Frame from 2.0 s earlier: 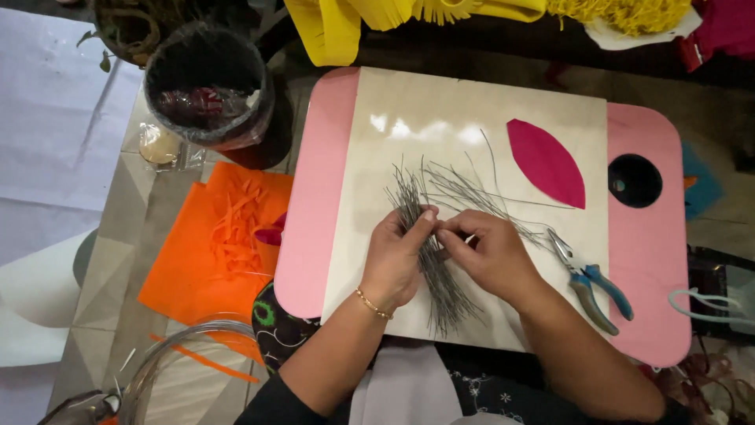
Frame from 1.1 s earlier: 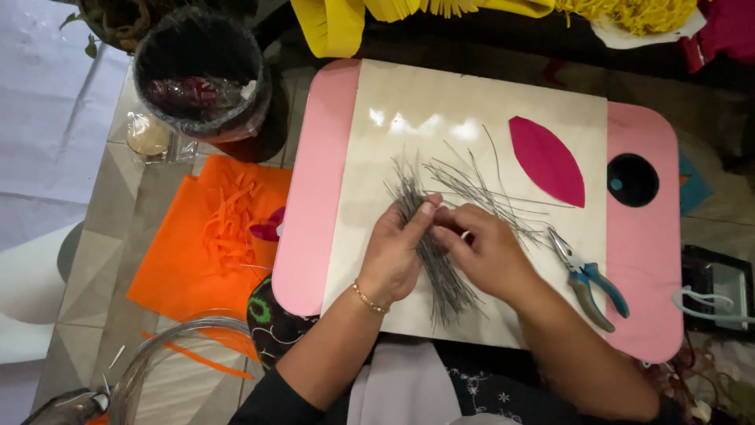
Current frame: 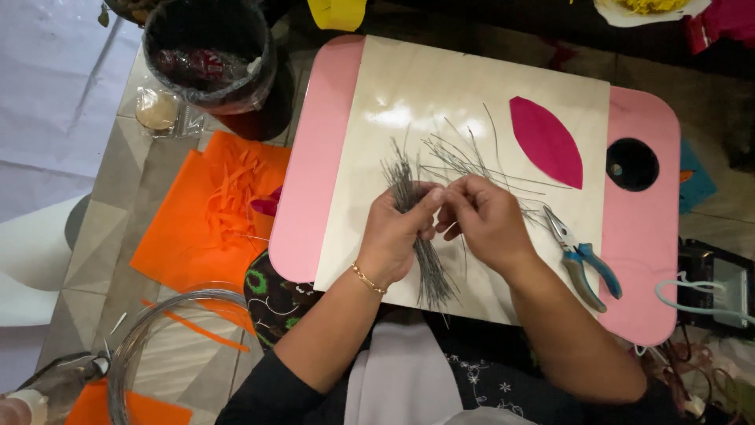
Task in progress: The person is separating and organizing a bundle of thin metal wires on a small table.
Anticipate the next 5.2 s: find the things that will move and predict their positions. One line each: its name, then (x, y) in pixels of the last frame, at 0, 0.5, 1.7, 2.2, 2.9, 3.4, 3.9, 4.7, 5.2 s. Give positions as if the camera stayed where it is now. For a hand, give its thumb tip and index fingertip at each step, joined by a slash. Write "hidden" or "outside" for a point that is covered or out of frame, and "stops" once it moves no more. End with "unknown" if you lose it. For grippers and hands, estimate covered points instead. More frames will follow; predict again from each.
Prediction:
bundle of thin metal wires: (418, 230) (401, 220) (407, 218) (403, 220) (409, 219) (423, 226) (409, 222) (381, 207) (395, 182)
left hand: (443, 191)/(437, 191) (408, 177)/(406, 181) (416, 192)/(404, 170) (402, 185)/(391, 161) (421, 193)/(403, 161) (433, 201)/(412, 165) (412, 191)/(401, 164) (361, 160)/(367, 150) (422, 171)/(392, 122)
right hand: (447, 193)/(444, 203) (479, 178)/(485, 177) (430, 194)/(431, 202) (467, 184)/(458, 201) (427, 200)/(427, 197) (476, 174)/(466, 171) (461, 193)/(470, 173) (487, 163)/(485, 162) (387, 231)/(415, 174)

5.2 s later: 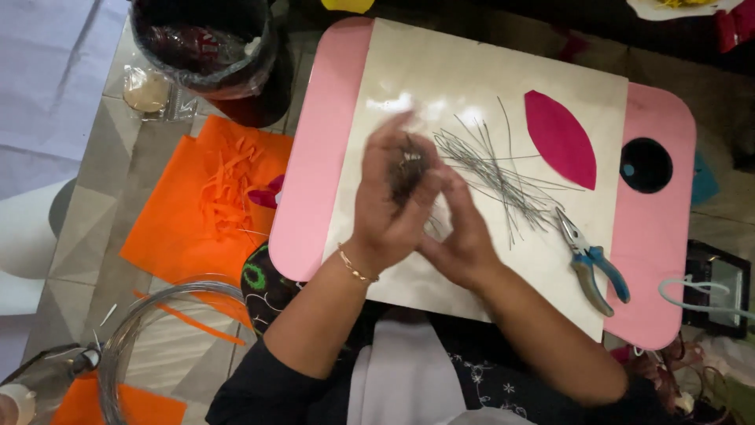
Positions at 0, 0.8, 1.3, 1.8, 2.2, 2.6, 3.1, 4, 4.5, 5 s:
bundle of thin metal wires: (412, 183) (443, 212) (439, 207) (435, 203) (435, 208) (395, 178) (380, 200) (401, 185) (393, 209) (414, 211)
left hand: (446, 175)/(416, 120) (500, 242)/(484, 212) (504, 197)/(523, 165) (492, 203)/(483, 172) (493, 207)/(486, 172) (361, 145)/(307, 67) (342, 113)/(351, 104) (330, 122)/(329, 113) (388, 179)/(393, 175) (415, 187)/(411, 166)
right hand: (398, 231)/(431, 173) (391, 200)/(403, 178) (425, 207)/(432, 199) (406, 210)/(414, 209) (392, 210)/(401, 217) (388, 209)/(397, 216) (387, 241)/(404, 236) (410, 219)/(420, 238) (477, 206)/(513, 139) (490, 197)/(489, 166)

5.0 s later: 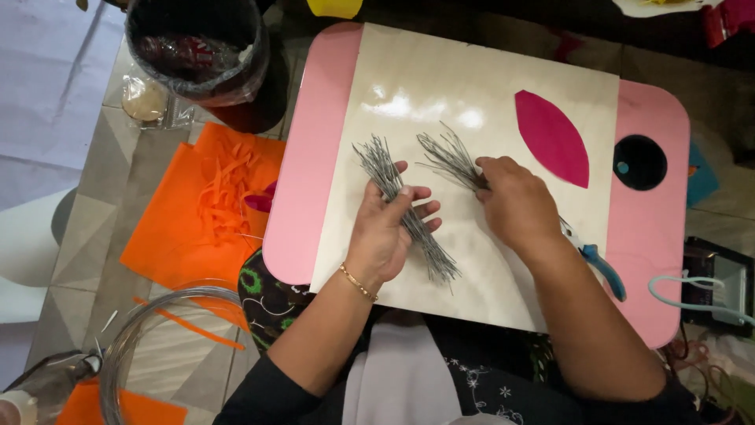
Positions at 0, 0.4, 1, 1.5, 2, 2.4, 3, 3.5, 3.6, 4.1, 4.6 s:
bundle of thin metal wires: (406, 213) (418, 215) (411, 213) (407, 215) (397, 209) (415, 218) (420, 224) (415, 224) (414, 223) (416, 221) (424, 221)
loose bunch of thin metal wires: (479, 179) (460, 179) stops
left hand: (406, 188)/(402, 167) (419, 196)/(418, 174) (412, 188)/(408, 172) (410, 191)/(399, 178) (383, 184)/(380, 172) (407, 193)/(410, 181) (414, 196)/(415, 185) (415, 195)/(416, 185) (407, 196)/(411, 183) (410, 201)/(415, 179) (422, 201)/(426, 185)
right hand: (482, 197)/(481, 166) (428, 220)/(427, 214) (452, 204)/(452, 202) (455, 198)/(452, 212) (482, 178)/(487, 176) (428, 206)/(430, 206) (434, 208)/(442, 221) (461, 185)/(453, 202) (472, 178)/(468, 190) (457, 183)/(473, 170) (433, 210)/(431, 215)

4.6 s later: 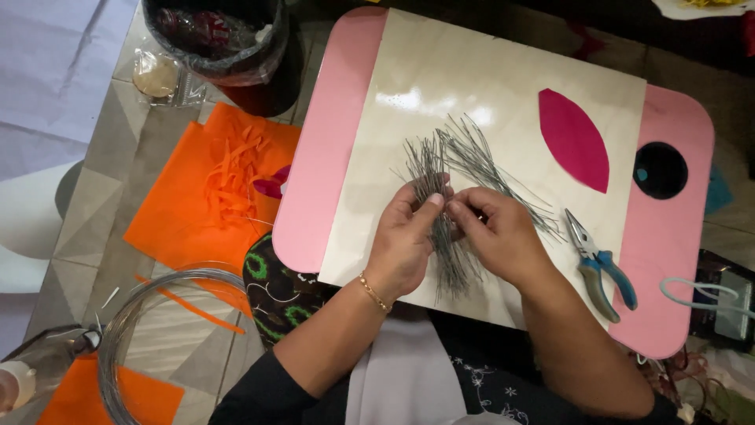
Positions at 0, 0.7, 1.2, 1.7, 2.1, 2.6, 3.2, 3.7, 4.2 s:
bundle of thin metal wires: (439, 217) (436, 223) (430, 220) (419, 216) (422, 219) (444, 224) (409, 224) (433, 226) (431, 225)
left hand: (439, 196)/(442, 180) (457, 207)/(443, 183) (442, 202)/(436, 183) (432, 192)/(425, 179) (444, 202)/(431, 176) (447, 202)/(459, 183) (393, 187)/(402, 179) (423, 197)/(433, 179) (448, 209)/(441, 183)
right hand: (449, 206)/(446, 211) (467, 197)/(463, 205) (460, 203)/(466, 196) (481, 200)/(464, 205) (462, 216)/(457, 210) (442, 194)/(438, 199) (577, 138)/(560, 138) (441, 216)/(442, 208) (464, 199)/(458, 208)

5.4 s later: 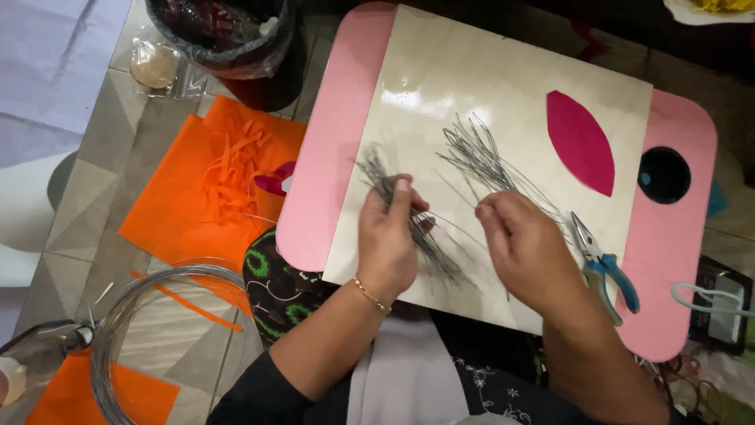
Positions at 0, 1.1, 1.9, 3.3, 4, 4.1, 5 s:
bundle of thin metal wires: (409, 215) (427, 234) (425, 230) (427, 230) (443, 255) stops
single thin metal wire: hidden hidden hidden (474, 246) (500, 153) (492, 183) (485, 223)
left hand: (400, 183)/(408, 181) (426, 197)/(425, 196) (425, 192)/(427, 194) (422, 180)/(430, 189) (486, 235)/(471, 225) (478, 227)/(468, 224) (483, 226)/(475, 220)
right hand: (483, 210)/(477, 213) (511, 174)/(505, 167) (594, 127)/(577, 140) (474, 203)/(470, 205) (506, 141)/(494, 147) (521, 140)/(512, 147) (496, 184)/(487, 184)

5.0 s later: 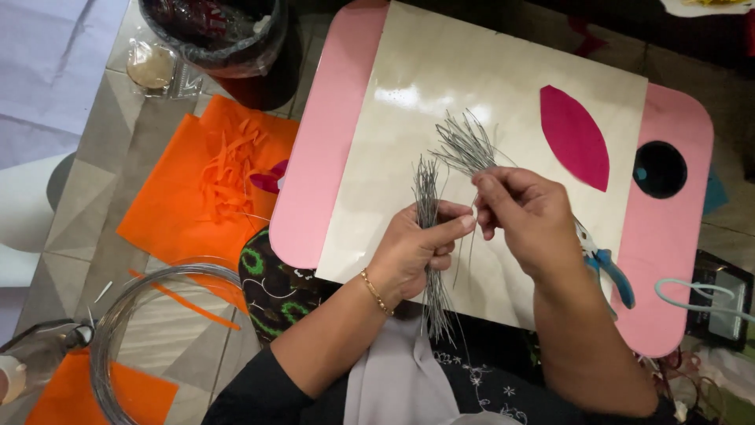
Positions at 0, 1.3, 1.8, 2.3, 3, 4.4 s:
bundle of thin metal wires: (431, 248) (425, 191) (403, 198) (410, 202) (416, 215) (402, 248)
loose bunch of thin metal wires: (484, 164) (484, 164) (484, 164) (484, 164) (484, 164) (486, 196)
single thin metal wire: (475, 218) (526, 166) (526, 166) (526, 166) hidden hidden
left hand: (474, 222)/(466, 215) (426, 197)/(436, 173) (423, 198)/(412, 176) (437, 198)/(427, 187) (419, 198)/(432, 192) (408, 225)/(409, 207)
right hand: (486, 179)/(478, 179) (439, 216)/(441, 207) (463, 211)/(460, 212) (440, 221)/(436, 222) (488, 173)/(506, 155) (610, 172)/(586, 175)

